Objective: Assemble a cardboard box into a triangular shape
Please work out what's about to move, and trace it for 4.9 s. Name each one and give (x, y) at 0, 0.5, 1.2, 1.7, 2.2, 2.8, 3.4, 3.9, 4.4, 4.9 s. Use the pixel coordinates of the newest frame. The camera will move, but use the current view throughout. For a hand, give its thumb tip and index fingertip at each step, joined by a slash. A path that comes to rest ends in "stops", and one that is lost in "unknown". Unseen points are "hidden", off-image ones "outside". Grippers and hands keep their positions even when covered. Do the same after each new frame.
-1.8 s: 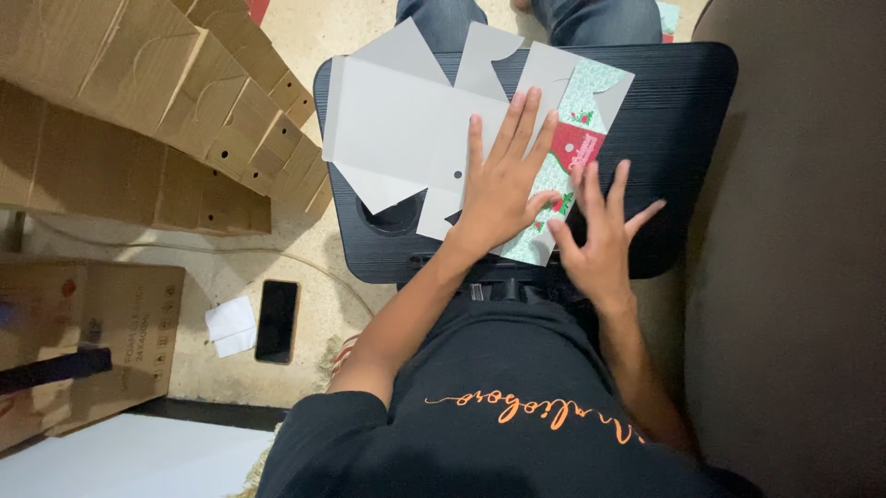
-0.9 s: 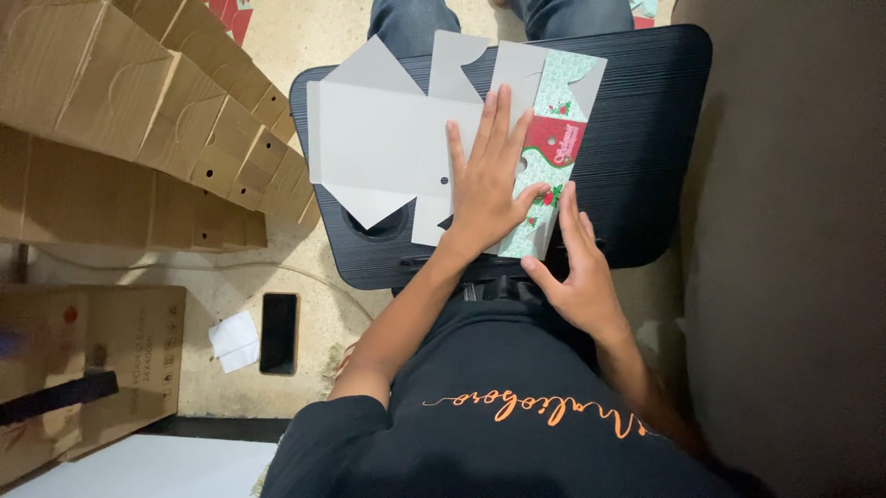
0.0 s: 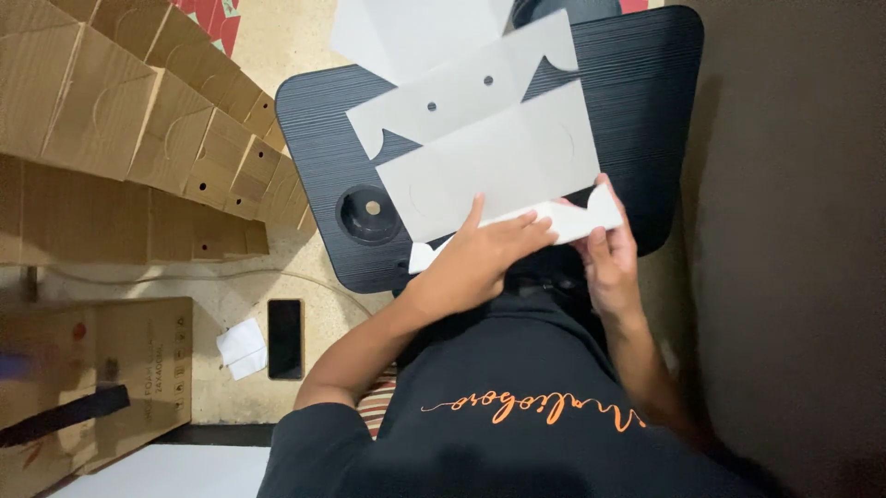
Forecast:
die-cut cardboard box blank with red and green print: (473, 131) (481, 191) (481, 191) (481, 191) (487, 161) (482, 155) stops
black lap desk with cup holder: (491, 155) (493, 155) (502, 225) (494, 223) stops
left hand: (496, 259)/(554, 229) (399, 225)/(329, 151) (350, 255)/(300, 189) (485, 416)/(508, 296) (467, 308)/(516, 267) (508, 290)/(518, 255) (508, 290)/(518, 256) (511, 299)/(519, 257) stops
right hand: (599, 228)/(604, 180) (628, 195)/(679, 155) (643, 267)/(668, 239) (679, 263)/(687, 243) (588, 291)/(581, 257) (539, 295)/(533, 287) (547, 256)/(536, 250) (539, 286)/(536, 286) (539, 274)/(535, 270) (546, 255)/(533, 240)

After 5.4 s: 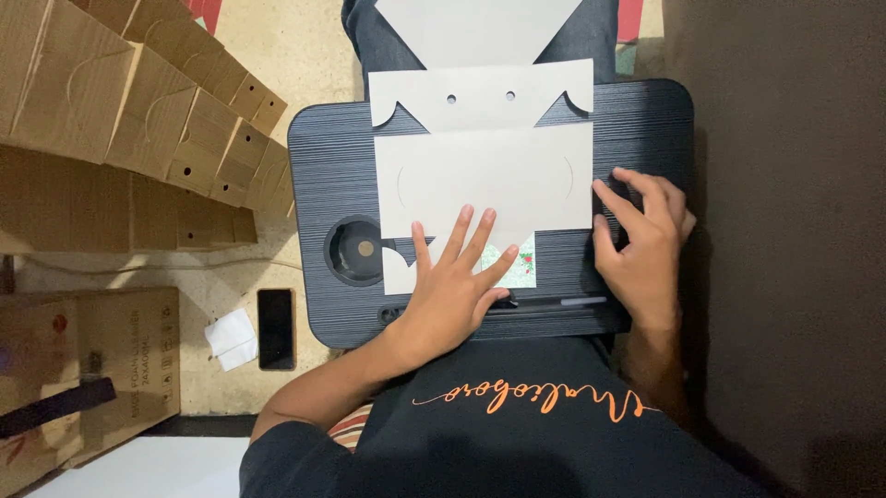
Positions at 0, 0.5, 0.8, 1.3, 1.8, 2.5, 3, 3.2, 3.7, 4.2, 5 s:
die-cut cardboard box blank with red and green print: (483, 141) (491, 150) (496, 166) (493, 173) (490, 177) (487, 177) (486, 178) (486, 177) (490, 179) (492, 177) (501, 169)
left hand: (504, 293)/(517, 251) (509, 308)/(520, 264) (519, 339)/(522, 282) (502, 300)/(509, 275) (509, 314)/(521, 252) (507, 315)/(521, 254) (505, 311)/(515, 246) (506, 312)/(513, 247) (508, 317)/(517, 246) (505, 318)/(515, 249) (514, 309)/(524, 244)
right hand: (600, 218)/(595, 186) (557, 240)/(557, 206) (534, 259)/(532, 226) (524, 269)/(516, 251) (524, 251)/(524, 205) (535, 175)/(537, 121) (528, 242)/(533, 167) (522, 282)/(514, 212) (515, 335)/(517, 206) (515, 326)/(511, 209) (511, 312)/(518, 206)

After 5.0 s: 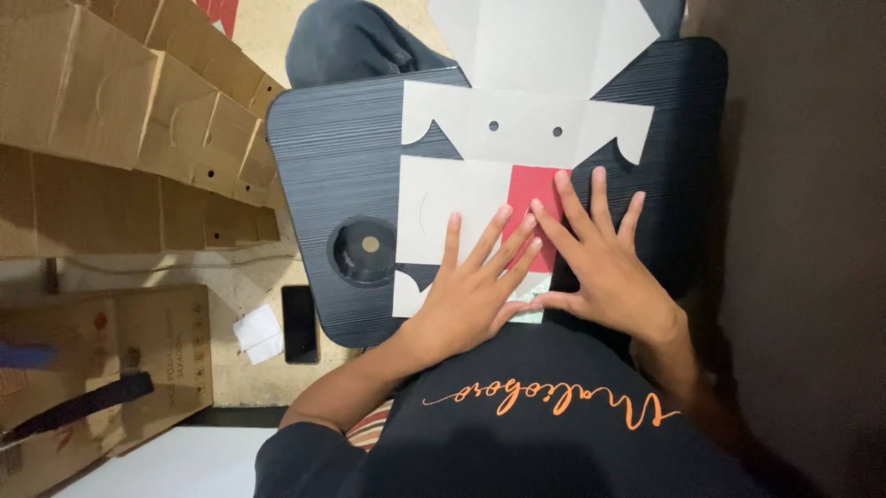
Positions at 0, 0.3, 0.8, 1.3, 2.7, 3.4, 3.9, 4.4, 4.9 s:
die-cut cardboard box blank with red and green print: (515, 166) (522, 161) (513, 146) (523, 142) (493, 116) (486, 126) (517, 117) (527, 113) (530, 117)
black lap desk with cup holder: (498, 196) (498, 196) (498, 196) (498, 196) (530, 141) (514, 145) stops
left hand: (531, 305)/(540, 240) (530, 300)/(541, 237) (529, 269)/(537, 208) (536, 252)/(546, 199) (520, 214)/(523, 162) (524, 207)/(528, 158) (535, 220)/(546, 170) stops
right hand: (527, 308)/(533, 202) (528, 302)/(539, 196) (530, 275)/(534, 186) (535, 258)/(541, 183) (685, 147)/(702, 148) (667, 149)/(692, 143) (648, 167)/(687, 131) (563, 172)/(555, 162) (578, 141)/(575, 115)

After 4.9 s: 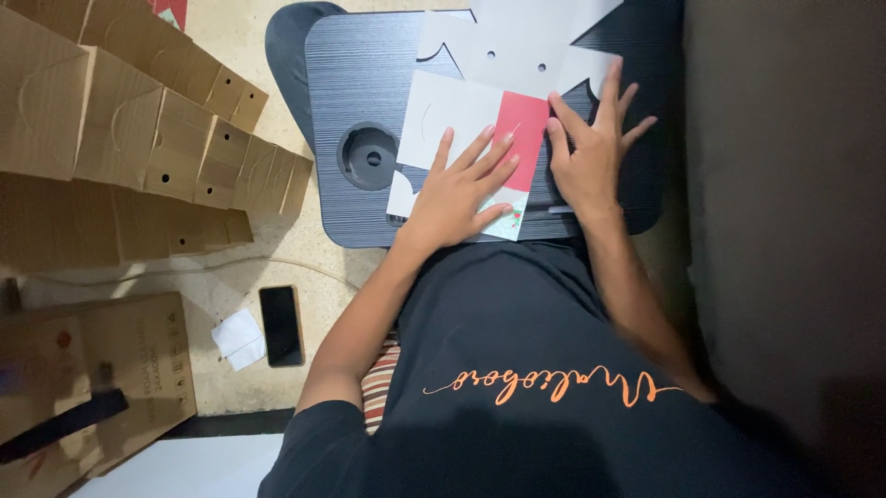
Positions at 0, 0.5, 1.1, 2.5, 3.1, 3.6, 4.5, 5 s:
die-cut cardboard box blank with red and green print: (501, 100) (493, 123) (476, 132) (478, 125) stops
left hand: (512, 207)/(519, 155) (474, 210)/(488, 187) (510, 234)/(517, 177) (507, 213)/(512, 167) (508, 211)/(512, 168) (500, 216)/(509, 172) (497, 212)/(504, 170) (502, 215)/(509, 162)
right hand: (552, 123)/(547, 95) (533, 152)/(555, 97) (506, 202)/(504, 176) (541, 175)/(539, 151) (565, 176)/(580, 143) (561, 161)/(626, 102) (542, 162)/(581, 106) (532, 113)/(583, 58)

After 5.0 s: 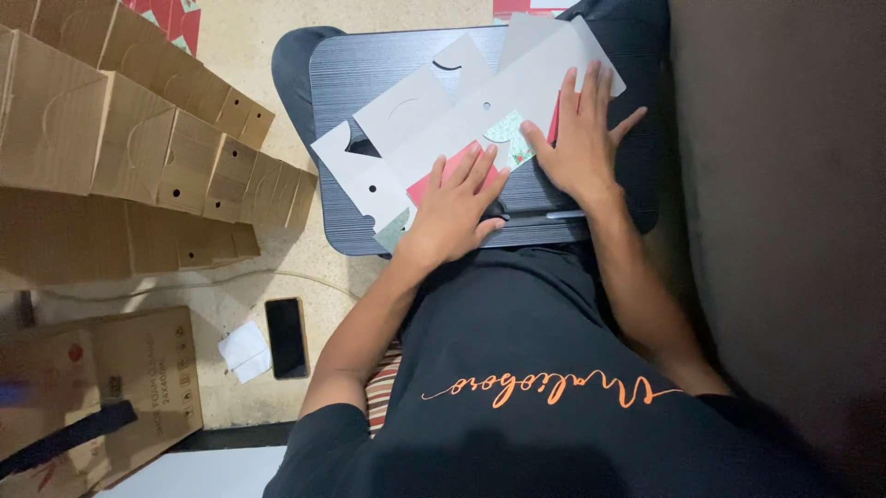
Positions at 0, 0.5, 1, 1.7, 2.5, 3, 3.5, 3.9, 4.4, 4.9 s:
die-cut cardboard box blank with red and green print: (471, 131) (448, 135) (448, 125) (445, 122) (464, 98) (462, 94) (460, 93) (455, 95) (453, 98) (447, 100)
left hand: (500, 222)/(505, 171) (464, 191)/(465, 147) (471, 173)/(472, 138) (471, 174)/(470, 141) (462, 175)/(492, 106) (517, 128)/(526, 77) (479, 122)/(513, 87) (479, 106)/(508, 81) stops
right hand: (526, 123)/(573, 70) (494, 184)/(517, 129) (501, 136)/(535, 85) (550, 125)/(535, 106) (520, 99)/(543, 55) (519, 98)/(552, 40) (512, 108)/(571, 5) (508, 104)/(552, 39) (511, 126)/(530, 77) (488, 172)/(502, 121)

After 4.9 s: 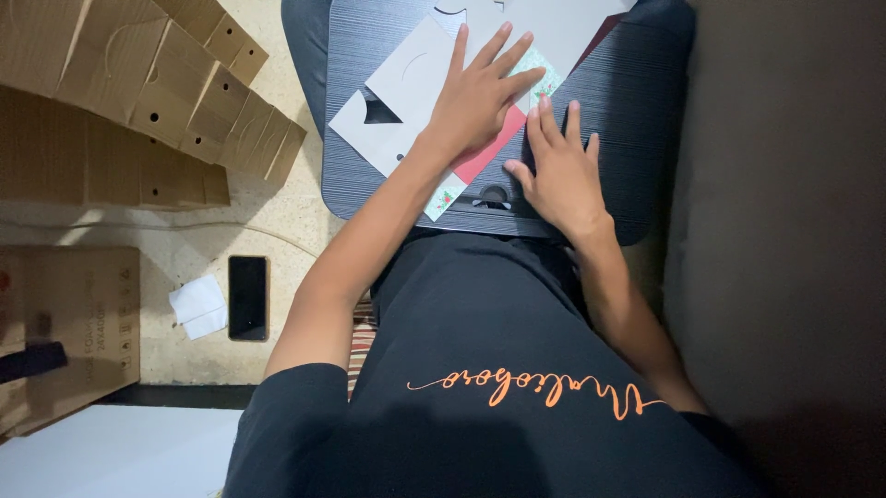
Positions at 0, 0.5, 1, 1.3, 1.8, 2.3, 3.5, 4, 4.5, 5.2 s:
right hand: (508, 162)/(532, 111) (480, 201)/(494, 157) (449, 247)/(448, 195) (443, 265)/(431, 220) (461, 246)/(461, 184) (487, 187)/(507, 126) (553, 76)/(593, 21) (561, 49)/(606, 3) (491, 146)/(542, 88) (462, 229)/(464, 177)

